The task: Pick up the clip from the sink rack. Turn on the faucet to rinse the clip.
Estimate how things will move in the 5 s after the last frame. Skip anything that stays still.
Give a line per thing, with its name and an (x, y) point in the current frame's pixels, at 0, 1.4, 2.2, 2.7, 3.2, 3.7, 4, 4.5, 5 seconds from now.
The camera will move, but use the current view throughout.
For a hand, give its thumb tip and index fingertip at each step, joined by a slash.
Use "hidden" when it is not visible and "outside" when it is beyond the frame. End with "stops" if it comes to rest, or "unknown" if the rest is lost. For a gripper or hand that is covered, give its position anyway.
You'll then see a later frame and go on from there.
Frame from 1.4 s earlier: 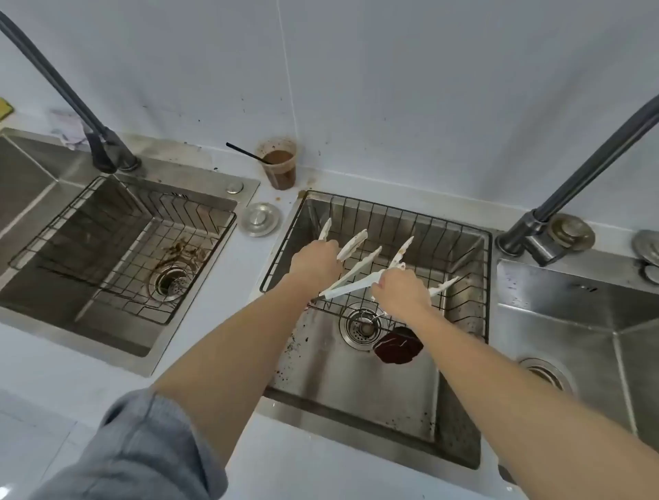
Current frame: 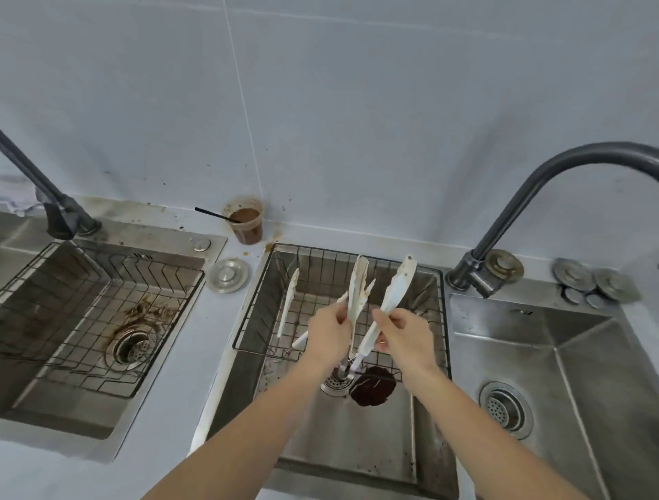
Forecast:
white tongs with metal hinge: (373, 312) (601, 414) (618, 403) (621, 398) (622, 394) (617, 390) (614, 390) (600, 384) (567, 362)
left hand: (343, 321)/(354, 318) (577, 411)/(566, 396) (502, 277)/(505, 268) (504, 285)/(505, 274) (510, 292)/(511, 281) (510, 294)/(511, 277) (513, 294)/(512, 276) (525, 358)/(514, 355) (540, 353)/(550, 363)
right hand: (374, 311)/(373, 322) (624, 422)/(588, 416) (632, 410)/(619, 419) (635, 405)/(619, 409) (635, 400)/(620, 404) (630, 397)/(614, 402) (627, 398)/(608, 400) (613, 391)/(601, 396) (585, 369)/(574, 375)

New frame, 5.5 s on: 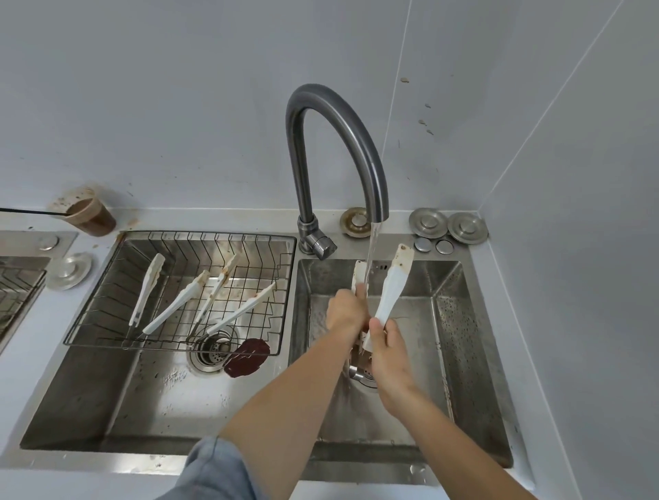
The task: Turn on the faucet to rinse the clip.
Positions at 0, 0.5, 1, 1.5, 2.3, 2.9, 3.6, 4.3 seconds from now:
white tongs with metal hinge: (373, 311) (378, 317) (382, 325) (391, 329) (389, 334) (391, 333) (394, 333) (347, 285)
left hand: (360, 280)/(362, 307) (365, 275)/(364, 305) (369, 282)/(373, 311) (368, 280)/(380, 295) (371, 283)/(377, 298) (371, 274)/(376, 288) (376, 263)/(379, 293) (349, 282)/(348, 282)
right hand: (374, 318)/(364, 325) (376, 327)/(366, 338) (382, 332)/(370, 344) (401, 343)/(385, 349) (406, 348)/(380, 347) (410, 348)/(388, 346) (414, 348)/(393, 347) (354, 300)/(344, 308)

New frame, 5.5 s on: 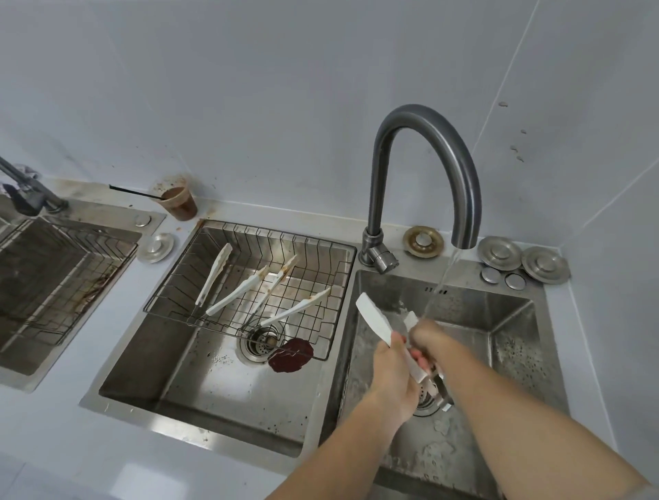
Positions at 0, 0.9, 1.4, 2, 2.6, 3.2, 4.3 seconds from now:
white tongs with metal hinge: (402, 345) (405, 345) (415, 358) (408, 371) (404, 369) (419, 336) (413, 361)
left hand: (400, 337)/(410, 342) (402, 341)/(413, 351) (411, 364)/(421, 379) (404, 386)/(415, 392) (392, 362)/(400, 373) (416, 320)/(410, 340) (409, 360)/(404, 337)
right hand: (418, 339)/(409, 348) (409, 327)/(404, 345) (402, 323)/(400, 322) (410, 317)/(403, 328) (428, 311)/(406, 327) (422, 318)/(409, 324) (416, 321)/(409, 326)

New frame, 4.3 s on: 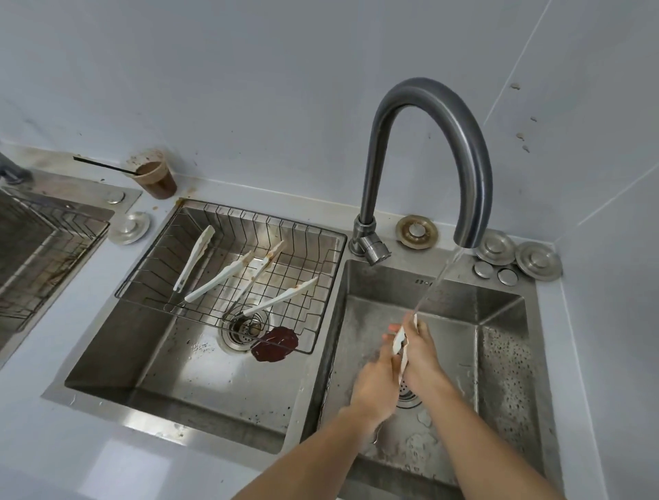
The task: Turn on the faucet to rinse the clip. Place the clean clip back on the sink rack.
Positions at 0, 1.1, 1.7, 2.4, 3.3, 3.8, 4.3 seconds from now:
white tongs with metal hinge: (401, 356) (419, 345) (400, 367) (382, 399) stops
left hand: (397, 355)/(392, 330) (402, 329)/(402, 325) (383, 366)/(374, 364) (377, 413)/(368, 412) (259, 299)/(261, 308) (182, 269)/(187, 265) (182, 265)/(185, 257)
right hand: (406, 315)/(398, 319) (422, 355)/(412, 357) (415, 374)/(401, 379) (393, 390)/(392, 400) (292, 309)/(297, 314) (219, 290)/(226, 294) (208, 277)/(222, 284)

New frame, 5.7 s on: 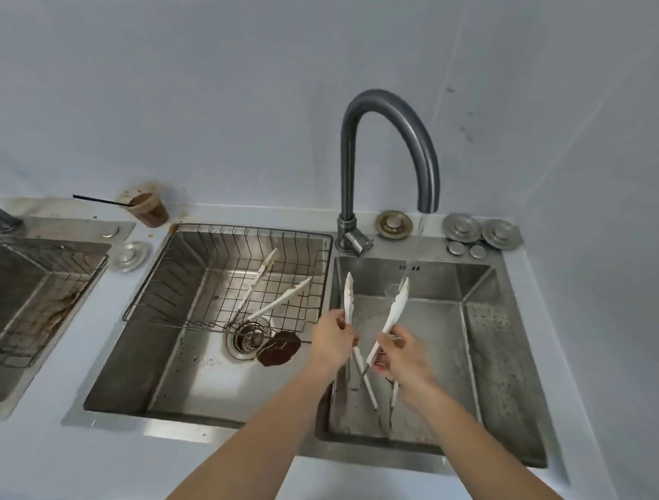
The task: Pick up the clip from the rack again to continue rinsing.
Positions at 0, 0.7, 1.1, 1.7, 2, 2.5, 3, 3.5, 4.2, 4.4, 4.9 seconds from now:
white tongs with metal hinge: (369, 330) (411, 329) (406, 338) (413, 331) (412, 327) (414, 338) (415, 331) (406, 327) (391, 334) (381, 327) (376, 312)
left hand: (346, 330)/(356, 326) (397, 304)/(400, 322) (399, 306)/(390, 328) (406, 297)/(390, 318) (401, 290)/(409, 309) (395, 299)/(409, 313) (401, 273)/(406, 298) (397, 274)/(406, 296) (393, 298)/(401, 313) (375, 293)/(384, 307) (358, 279)/(374, 293)
right hand: (377, 335)/(374, 334) (420, 337)/(417, 340) (410, 343)/(406, 347) (409, 338)/(402, 337) (425, 346)/(416, 346) (425, 357)/(415, 355) (424, 344)/(415, 343) (416, 342)/(408, 343) (401, 353)/(389, 351) (389, 344)/(380, 341) (390, 313)/(379, 316)

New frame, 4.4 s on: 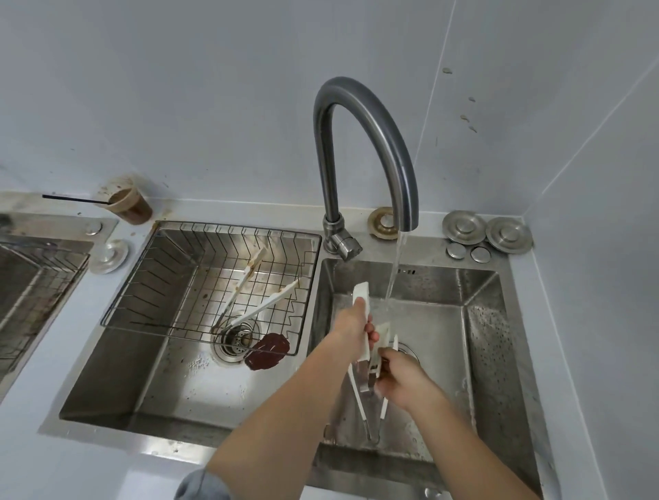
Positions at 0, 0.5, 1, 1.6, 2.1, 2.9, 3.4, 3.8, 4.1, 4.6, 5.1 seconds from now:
white tongs with metal hinge: (370, 336) (365, 319) (375, 326) (374, 345) (381, 354) (388, 359) (391, 354) (400, 334) (397, 357) (389, 391) (387, 404)
left hand: (363, 301)/(370, 319) (344, 286)/(359, 304) (357, 299)/(378, 309) (346, 333)/(363, 343) (375, 344)/(389, 351) (380, 338)/(393, 347) (379, 329)/(380, 330) (387, 283)/(381, 314) (372, 327)/(368, 318) (364, 367)/(359, 369) (367, 370)/(363, 367)
right hand: (377, 356)/(366, 354) (380, 322)/(367, 324) (380, 328)/(381, 334) (382, 316)/(377, 330) (371, 314)/(369, 334) (392, 289)/(378, 317) (399, 333)/(410, 330) (401, 328)/(412, 327) (420, 341)/(415, 344) (410, 370)/(406, 379) (402, 369)/(404, 379)

